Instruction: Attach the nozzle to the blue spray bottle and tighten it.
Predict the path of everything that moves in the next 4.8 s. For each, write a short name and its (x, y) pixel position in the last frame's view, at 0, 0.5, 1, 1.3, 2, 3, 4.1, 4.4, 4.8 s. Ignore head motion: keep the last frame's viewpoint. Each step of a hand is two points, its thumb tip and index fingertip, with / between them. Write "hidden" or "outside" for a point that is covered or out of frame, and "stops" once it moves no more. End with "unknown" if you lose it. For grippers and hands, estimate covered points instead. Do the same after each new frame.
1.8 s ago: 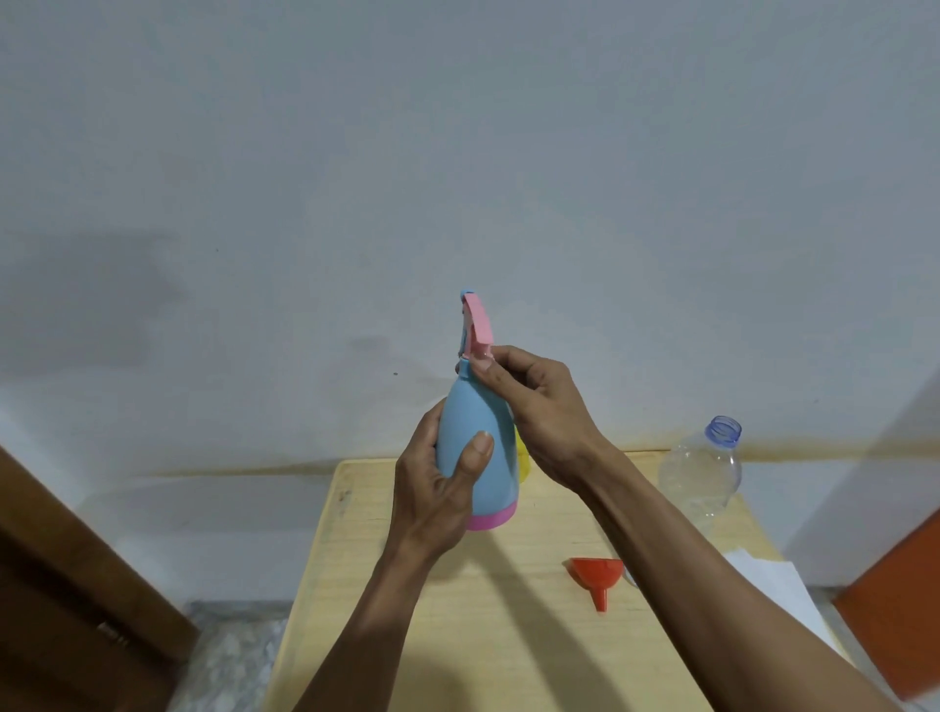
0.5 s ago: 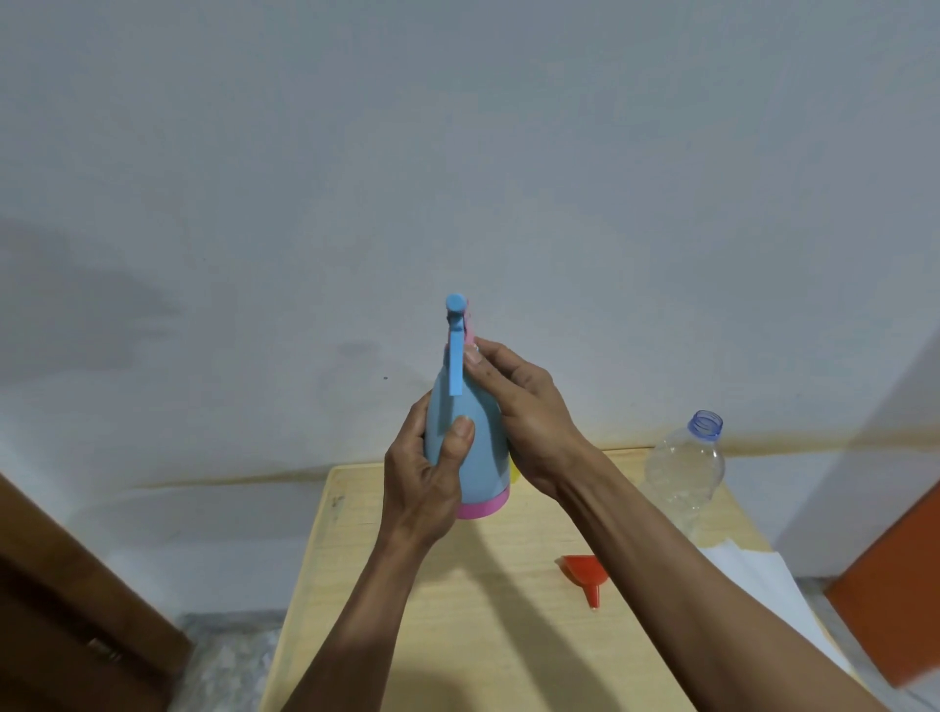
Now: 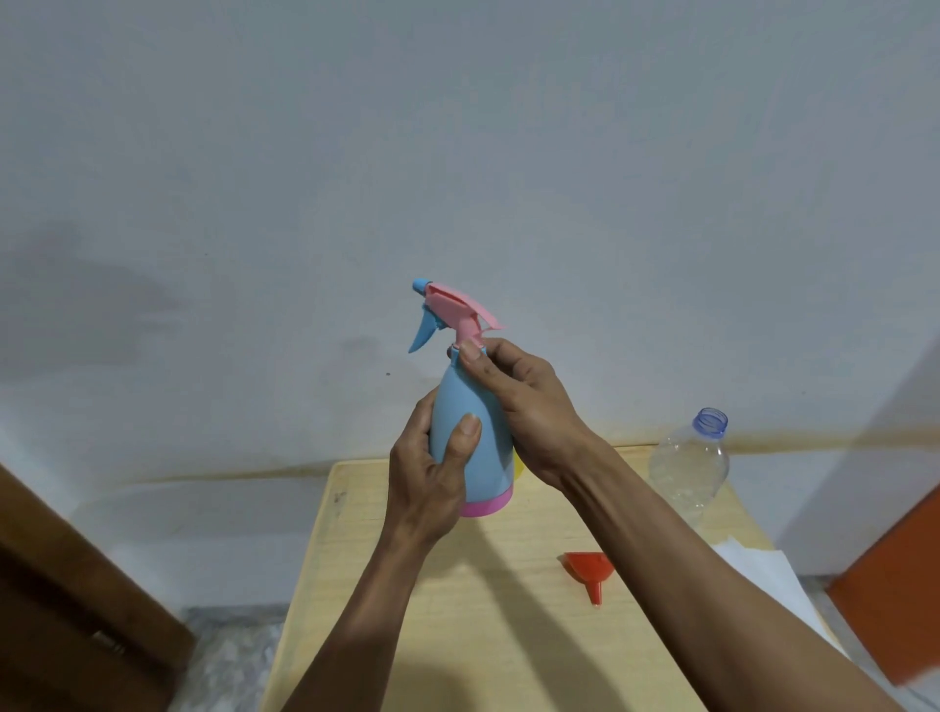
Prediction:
blue spray bottle: (473, 433) (472, 437) (475, 441) (474, 445) (476, 450) (564, 653) outside outside outside
pink and blue spray nozzle: (454, 308) (467, 314) (467, 317) (464, 317) (464, 327) (581, 474) outside outside outside
left hand: (472, 412)/(458, 386) (471, 414)/(458, 388) (466, 415)/(462, 393) (461, 413)/(470, 398) (460, 423)/(465, 409) (511, 615)/(519, 558) outside outside outside
right hand: (462, 347)/(448, 360) (456, 345)/(451, 350) (464, 352)/(448, 364) (462, 347)/(450, 362) (457, 356)/(465, 352) (568, 440)/(532, 481) outside outside outside

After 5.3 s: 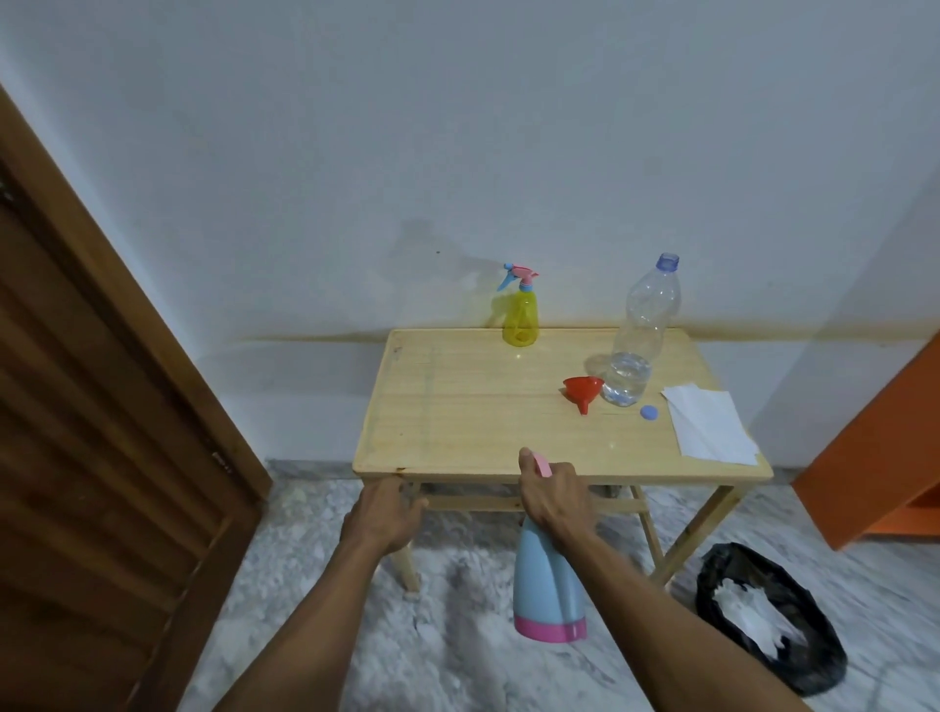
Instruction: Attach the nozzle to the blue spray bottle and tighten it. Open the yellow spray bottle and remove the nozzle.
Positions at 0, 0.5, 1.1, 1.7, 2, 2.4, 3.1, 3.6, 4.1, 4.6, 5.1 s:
blue spray bottle: (548, 583) (518, 568) (616, 459) (492, 364) (456, 332) (455, 314) (455, 323) stops
pink and blue spray nozzle: (542, 465) (508, 449) (639, 370) (495, 299) (456, 276) (452, 271) (453, 283) stops
pink and blue spray nozzle with tube: (519, 275) (519, 275) (519, 275) (519, 275) (519, 275) (519, 275) (519, 275) (519, 275) (519, 275) (523, 274) (523, 240)
left hand: (426, 497)/(403, 496) (419, 483)/(397, 480) (575, 461)/(557, 415) (516, 375)/(497, 341) (476, 337)/(455, 313) (465, 313)/(451, 299) (468, 319)/(448, 309) (459, 297)/(444, 310) (522, 328)/(498, 316) (535, 314)/(512, 308) (530, 291)/(509, 286)
right hand: (526, 447)/(528, 488) (485, 430)/(489, 478) (630, 344)/(610, 378) (483, 314)/(494, 306) (450, 292)/(456, 284) (449, 281)/(455, 273) (455, 293)/(455, 283) (460, 279)/(457, 258) (525, 280)/(546, 264) (522, 284)/(530, 280) (524, 253)/(528, 255)

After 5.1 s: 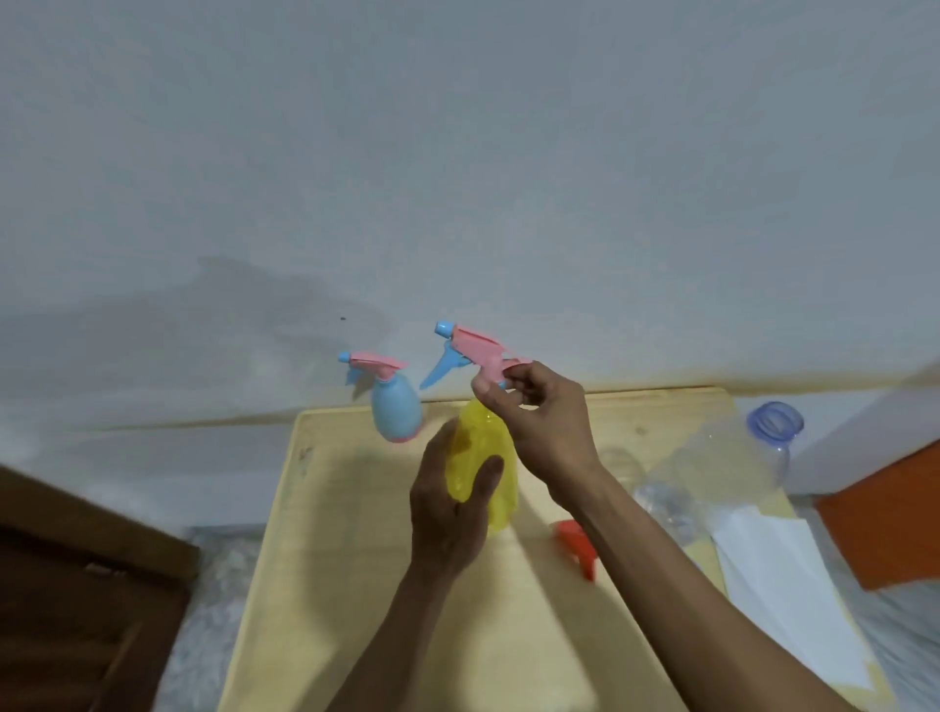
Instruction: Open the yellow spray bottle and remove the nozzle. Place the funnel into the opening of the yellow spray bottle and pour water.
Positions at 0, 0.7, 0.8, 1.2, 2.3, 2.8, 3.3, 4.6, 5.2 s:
yellow spray bottle: (482, 462) (497, 609) (497, 607) (494, 586) (464, 572) (445, 565) (399, 577) (458, 555) (456, 548)
pink and blue spray nozzle with tube: (477, 351) (456, 469) (459, 474) (469, 449) (435, 440) (400, 438) (660, 339) (490, 483) (501, 493)
left hand: (495, 460)/(458, 417) (482, 627)/(456, 542) (481, 630)/(455, 546) (477, 620)/(452, 525) (444, 625)/(417, 514) (428, 601)/(397, 517) (409, 622)/(368, 551) (480, 573)/(441, 524) (479, 576)/(440, 523)
right hand: (480, 379)/(489, 374) (463, 509)/(479, 514) (467, 508)/(479, 502) (482, 498)/(501, 468) (417, 484)/(438, 460) (390, 486)/(429, 448) (633, 372)/(635, 366) (488, 492)/(509, 496) (571, 534)/(605, 507)

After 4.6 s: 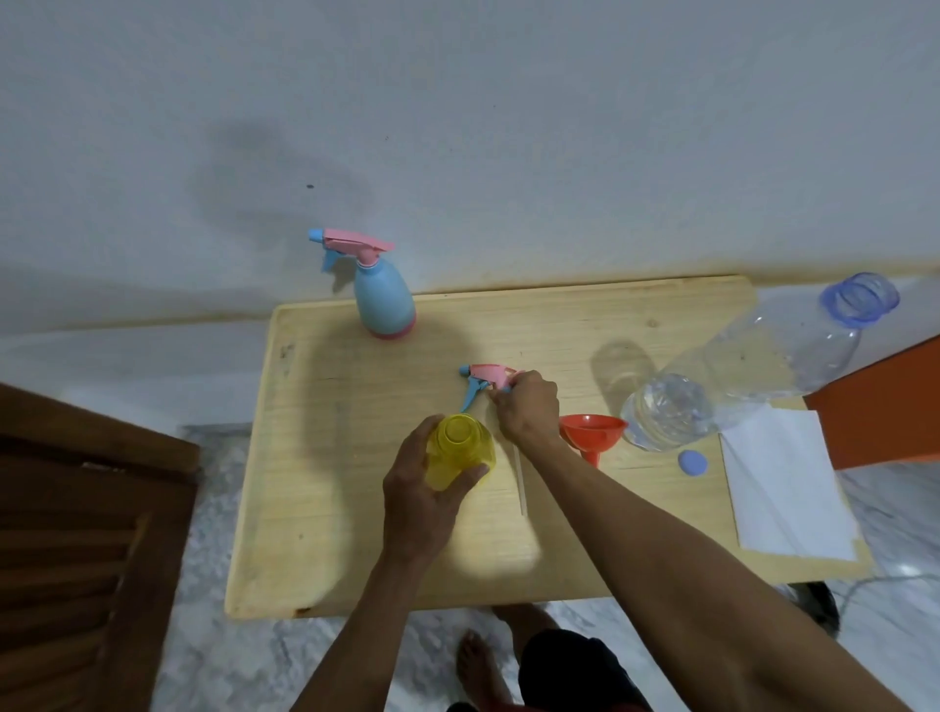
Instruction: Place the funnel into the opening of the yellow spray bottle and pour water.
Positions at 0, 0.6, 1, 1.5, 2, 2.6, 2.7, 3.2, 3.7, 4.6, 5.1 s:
red funnel: (592, 433) (592, 433) (581, 435) (516, 361) (464, 392) (457, 413) (458, 411) (457, 431) (459, 422) stops
clear plastic water bottle: (756, 364) (756, 364) (756, 364) (756, 364) (756, 364) (756, 364) (756, 364) (756, 364) (742, 380) (711, 396) (719, 406)
left hand: (483, 468)/(440, 421) (482, 471)/(439, 420) (485, 471)/(438, 418) (486, 471)/(439, 421) (485, 470)/(439, 420) (496, 491)/(431, 418) (495, 502)/(411, 414) (504, 477)/(416, 381) (504, 474)/(420, 395) (497, 469)/(438, 398) (499, 467)/(436, 393)
right hand: (489, 388)/(510, 392) (581, 429)/(618, 401) (583, 432)/(593, 438) (538, 403)/(548, 385) (484, 442)/(495, 417) (500, 461)/(520, 402) (540, 455)/(567, 402) (717, 402)/(857, 376) (688, 376)/(812, 334) (627, 410)/(691, 183) (629, 436)/(588, 303)

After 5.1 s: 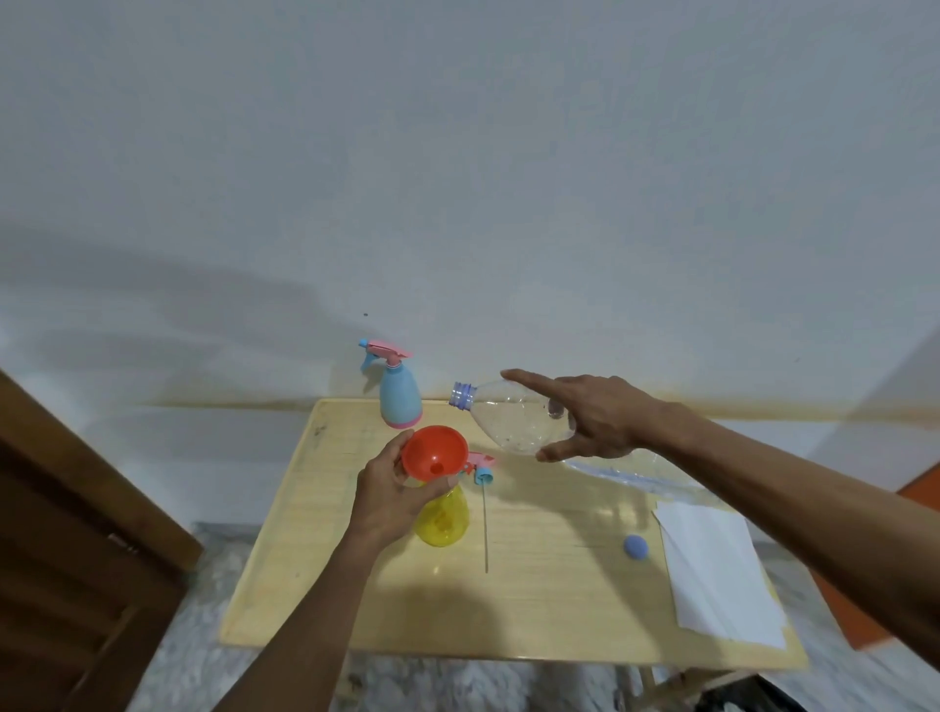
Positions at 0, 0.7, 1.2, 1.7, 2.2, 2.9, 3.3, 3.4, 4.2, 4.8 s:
clear plastic water bottle: (587, 433) (594, 451) (600, 450) (604, 444) (604, 443) (595, 464) (592, 438) (602, 425) (620, 447) (619, 446)
right hand: (537, 454)/(509, 368) (543, 475)/(501, 396) (547, 475)/(502, 399) (548, 469)/(502, 392) (550, 467)/(504, 391) (543, 483)/(513, 395) (548, 433)/(588, 343) (565, 420)/(623, 341) (587, 450)/(662, 402) (586, 457)/(660, 410)

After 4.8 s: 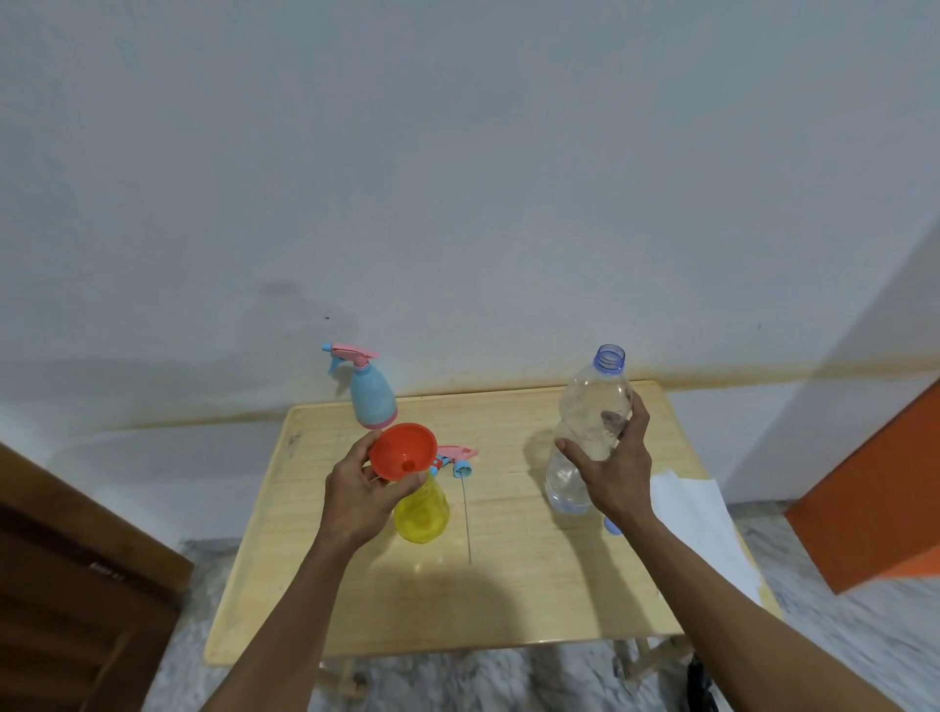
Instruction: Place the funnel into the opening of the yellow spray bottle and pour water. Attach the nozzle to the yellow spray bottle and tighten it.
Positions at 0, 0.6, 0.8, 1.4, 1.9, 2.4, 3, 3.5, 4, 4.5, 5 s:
yellow spray bottle: (420, 511) (420, 511) (420, 511) (420, 511) (420, 511) (420, 511) (420, 511) (420, 511) (417, 504) (378, 476) (346, 456)
pink and blue spray nozzle with tube: (457, 458) (457, 458) (457, 458) (457, 458) (457, 458) (457, 458) (457, 458) (457, 458) (444, 453) (450, 390) (441, 191)
red funnel: (402, 452) (403, 453) (399, 442) (504, 466) (525, 499) (528, 502) (514, 507) stops
left hand: (427, 477)/(385, 428) (429, 478)/(384, 431) (426, 463)/(376, 419) (539, 485)/(494, 442) (542, 522)/(514, 480) (541, 524)/(516, 480) (483, 429)/(455, 397) (412, 525)/(384, 473) (441, 524)/(406, 483) (400, 492)/(364, 458) (362, 477)/(329, 425)
right hand: (556, 443)/(625, 390) (556, 445)/(624, 394) (558, 445)/(623, 395) (561, 445)/(624, 394) (565, 447)/(626, 395) (563, 447)/(608, 407) (554, 476)/(600, 472) (465, 450)/(480, 442) (440, 459)/(469, 453) (454, 399)/(470, 382) (435, 223)/(454, 198)

